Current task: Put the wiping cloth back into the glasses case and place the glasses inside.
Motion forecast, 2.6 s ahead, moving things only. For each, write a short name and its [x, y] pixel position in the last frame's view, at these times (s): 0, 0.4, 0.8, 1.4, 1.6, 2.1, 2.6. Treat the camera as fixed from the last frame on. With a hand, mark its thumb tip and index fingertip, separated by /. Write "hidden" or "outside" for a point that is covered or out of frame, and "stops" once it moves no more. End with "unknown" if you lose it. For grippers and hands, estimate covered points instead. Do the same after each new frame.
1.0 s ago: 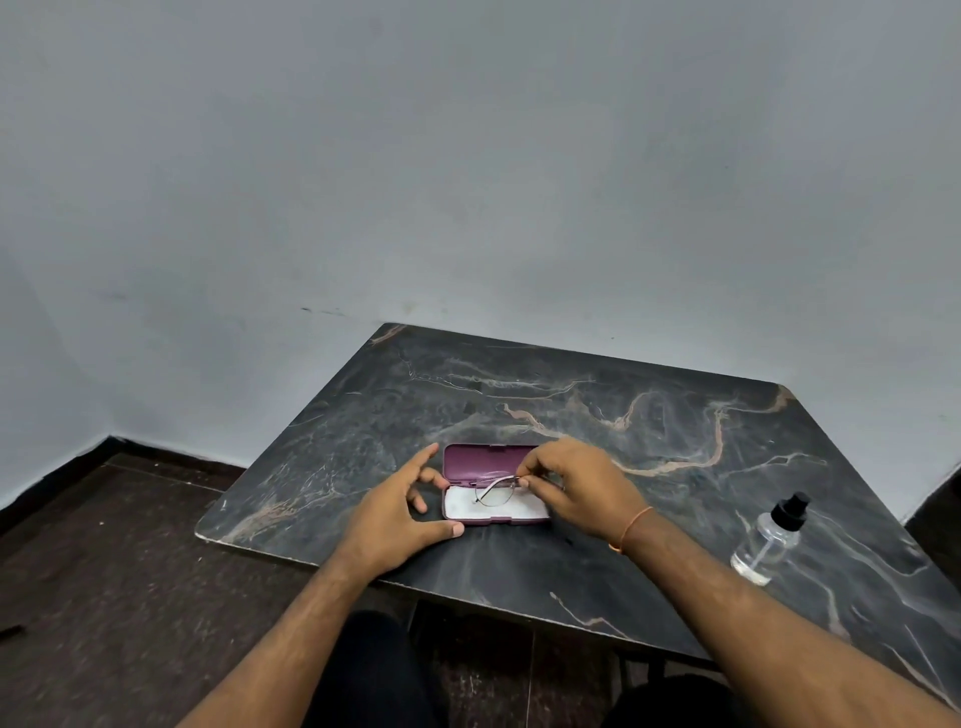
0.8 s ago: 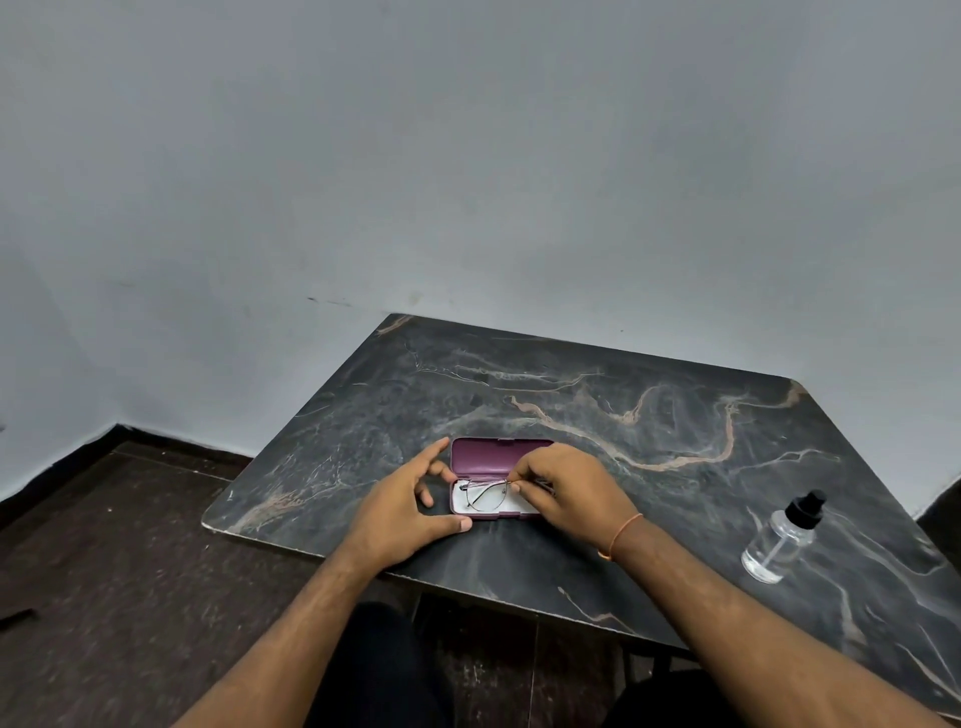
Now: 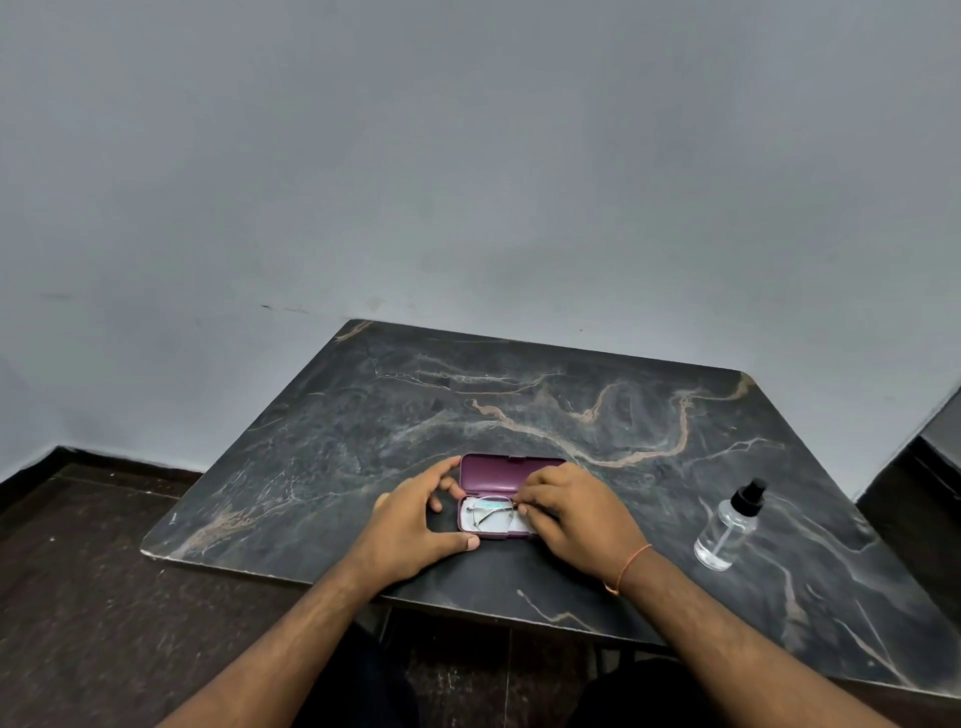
thin-framed eyeglasses: [503, 512] [564, 515] [566, 519] hidden hidden hidden hidden
purple glasses case: [510, 497] [571, 502] [572, 513] [568, 516] stops
left hand: [481, 543]/[465, 456] [539, 545]/[523, 461] [539, 545]/[525, 482] [537, 537]/[520, 503] [534, 512]/[518, 501] [535, 518]/[518, 499] [543, 540]/[520, 482]
right hand: [522, 503]/[515, 501] [601, 517]/[579, 496] [608, 501]/[606, 453] [593, 536]/[590, 507] [593, 537]/[591, 510] [592, 542]/[594, 514] [587, 556]/[612, 484]

